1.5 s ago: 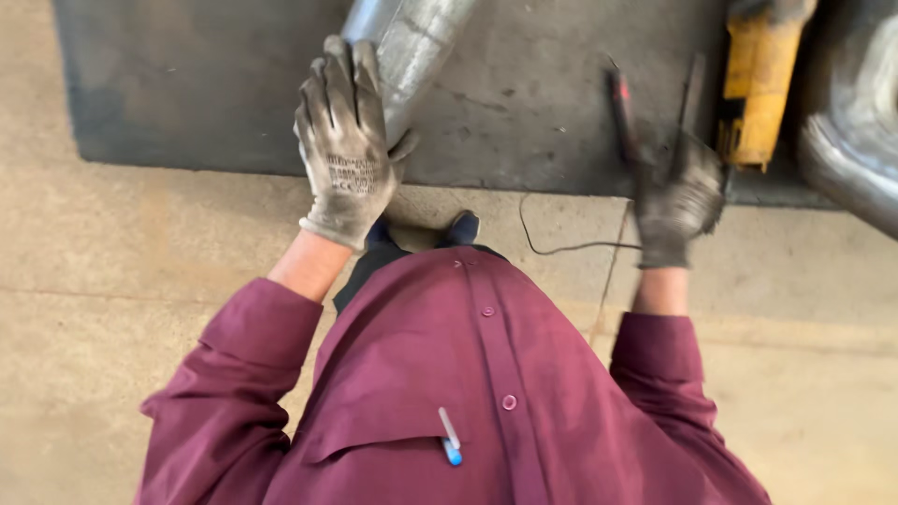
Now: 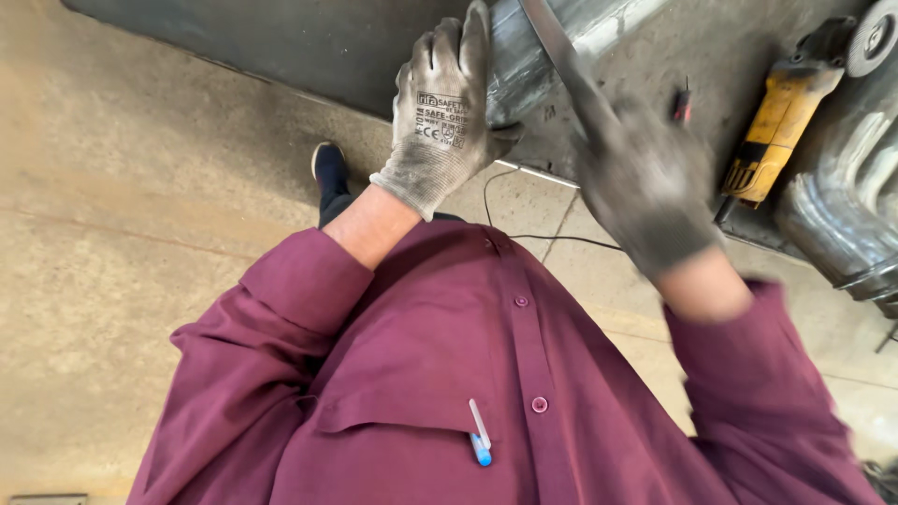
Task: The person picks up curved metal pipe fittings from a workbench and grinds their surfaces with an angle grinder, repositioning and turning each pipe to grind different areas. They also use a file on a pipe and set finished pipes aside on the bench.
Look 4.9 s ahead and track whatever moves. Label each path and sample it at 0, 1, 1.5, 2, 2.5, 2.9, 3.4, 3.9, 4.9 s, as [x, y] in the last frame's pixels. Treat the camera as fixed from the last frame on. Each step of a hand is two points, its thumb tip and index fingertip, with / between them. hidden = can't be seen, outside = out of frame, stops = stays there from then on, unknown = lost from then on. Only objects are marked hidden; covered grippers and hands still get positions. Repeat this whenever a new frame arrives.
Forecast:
curved steel pipe: [561, 35] [577, 14] outside [594, 1] [565, 15] [515, 45] [480, 57] [473, 37] [436, 7]
flat metal file: [568, 70] [555, 64] [554, 71] [543, 33] [519, 88] [501, 111] [532, 56] [491, 87] [509, 14]
left hand: [513, 134]/outside [522, 126]/outside [519, 125]/outside [524, 117]/outside [519, 120]/outside [496, 125]/outside [474, 120]/[429, 4] [475, 106]/outside [453, 79]/outside
right hand: [570, 125]/[560, 27] [577, 137]/[587, 53] [604, 104]/[587, 48] [578, 123]/[572, 57] [562, 152]/[564, 94] [527, 155]/[531, 116] [519, 129]/[537, 96] [521, 108]/[513, 65] [537, 74]/[528, 20]

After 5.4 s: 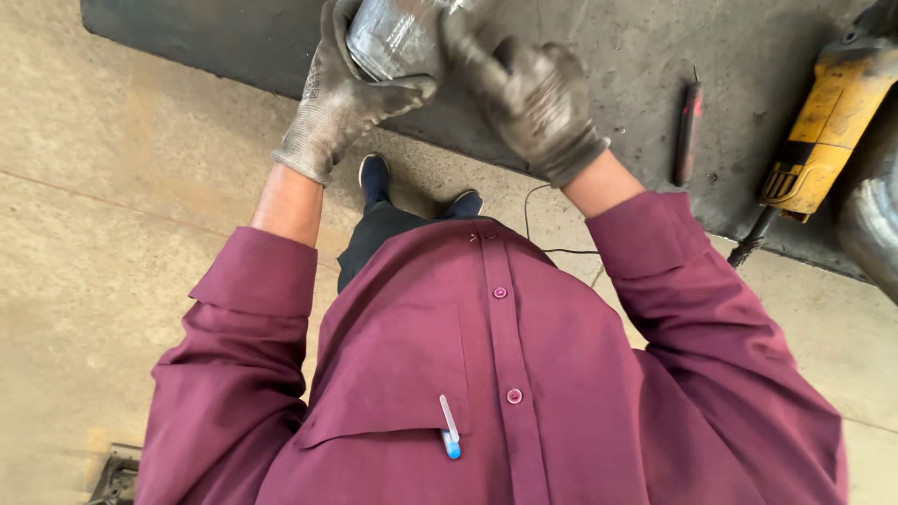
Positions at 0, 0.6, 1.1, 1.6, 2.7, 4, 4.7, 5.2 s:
curved steel pipe: [404, 28] [418, 10] outside hidden outside outside outside outside
flat metal file: [456, 28] hidden hidden [703, 166] outside [777, 123] [774, 138] [774, 138]
left hand: [433, 93]/outside [422, 97]/outside [449, 129]/[373, 7] unknown
right hand: [507, 102]/[482, 56] [550, 60]/[545, 1] unknown

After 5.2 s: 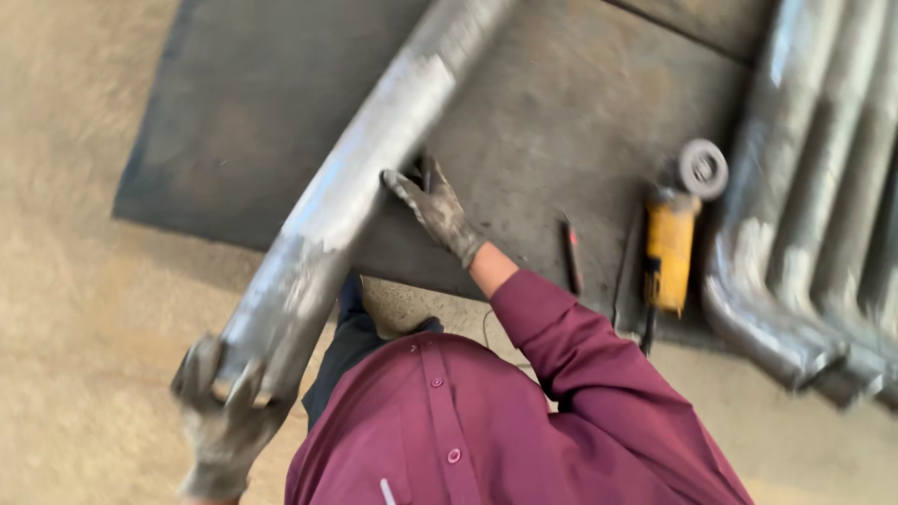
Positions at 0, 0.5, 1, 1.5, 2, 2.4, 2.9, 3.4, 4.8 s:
curved steel pipe: [386, 133] [320, 110] outside hidden hidden hidden hidden [479, 53] [479, 53]
curved steel pipe: [772, 133] [772, 133] [772, 133] [772, 133] [772, 133] [687, 250] [712, 213] [614, 98] [538, 144]
left hand: [284, 372]/[258, 358] [277, 336]/[242, 318] [296, 72]/[253, 4] unknown
right hand: [386, 189]/[419, 144] [344, 142]/[371, 98] [470, 226]/[479, 207] [531, 343]/[541, 332] [727, 397]/[774, 417] [706, 367]/[734, 358] [756, 357]/[792, 356] [561, 244]/[625, 202] [489, 263]/[525, 218]

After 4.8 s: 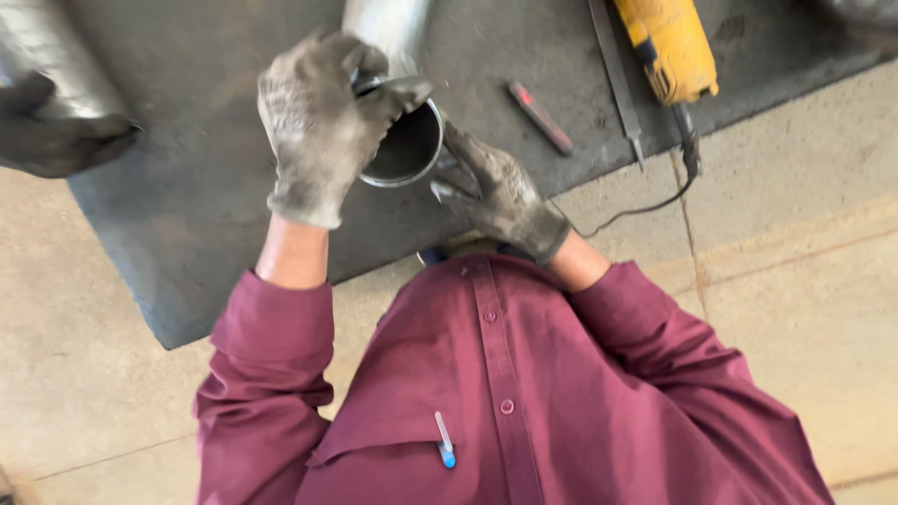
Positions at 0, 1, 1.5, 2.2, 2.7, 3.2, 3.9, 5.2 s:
curved steel pipe: [386, 28] [382, 33] [318, 125] [306, 93] [267, 135] [228, 130] stops
yellow angle grinder: [662, 35] [662, 35] [662, 35] [662, 35] [662, 35] outside [612, 221] [417, 158]
left hand: [419, 90]/[372, 75] [438, 124]/[457, 57] [270, 207]/[205, 160] [363, 108]/[313, 78] [250, 169]/[221, 138] [492, 225]/[477, 181] [564, 309]/[597, 251] [332, 218]/[314, 173]
right hand: [439, 196]/[439, 123] [532, 132]/[539, 81] [545, 140]/[548, 99] [552, 128]/[560, 88] [643, 71]/[686, 29] outside [769, 262]/[671, 109] [442, 151]/[472, 52]

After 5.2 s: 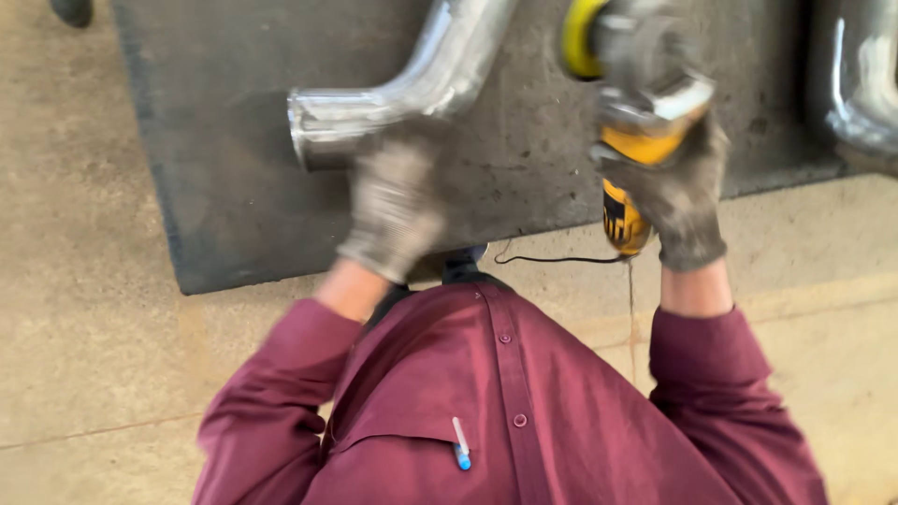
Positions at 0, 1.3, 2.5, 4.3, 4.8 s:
curved steel pipe: [449, 63] [428, 106] [419, 111] [430, 101] [432, 95]
yellow angle grinder: [643, 133] hidden [516, 92] [534, 69] [544, 66]
left hand: [433, 186]/[442, 139] [361, 174]/[333, 82] [361, 176]/[332, 86] [357, 172]/[333, 78] [359, 173]/[334, 75]

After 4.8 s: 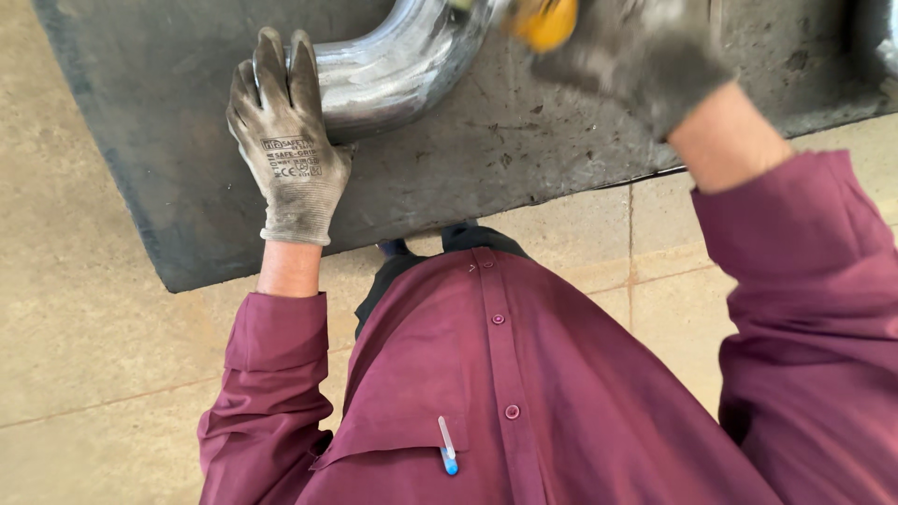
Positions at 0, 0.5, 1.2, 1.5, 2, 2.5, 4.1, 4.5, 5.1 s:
curved steel pipe: [414, 59] [404, 65] [417, 38] [412, 53] [405, 44] [411, 39] outside outside outside
yellow angle grinder: [547, 21] [528, 35] [502, 140] [572, 53] [518, 128] [499, 149] [618, 134] [592, 127] [393, 13]
left hand: [340, 144]/[296, 35] [336, 145]/[292, 35] [341, 149]/[292, 41] [342, 148]/[288, 39] [336, 148]/[287, 46] [333, 148]/[283, 44] outside outside [261, 54]/outside
right hand: [515, 70]/[537, 1] [514, 71]/[523, 5] [498, 185]/[525, 110] [535, 88]/[551, 43] [503, 174]/[500, 104] [476, 198]/[483, 131] [616, 141]/[593, 104] [576, 134]/[575, 86] [372, 76]/outside

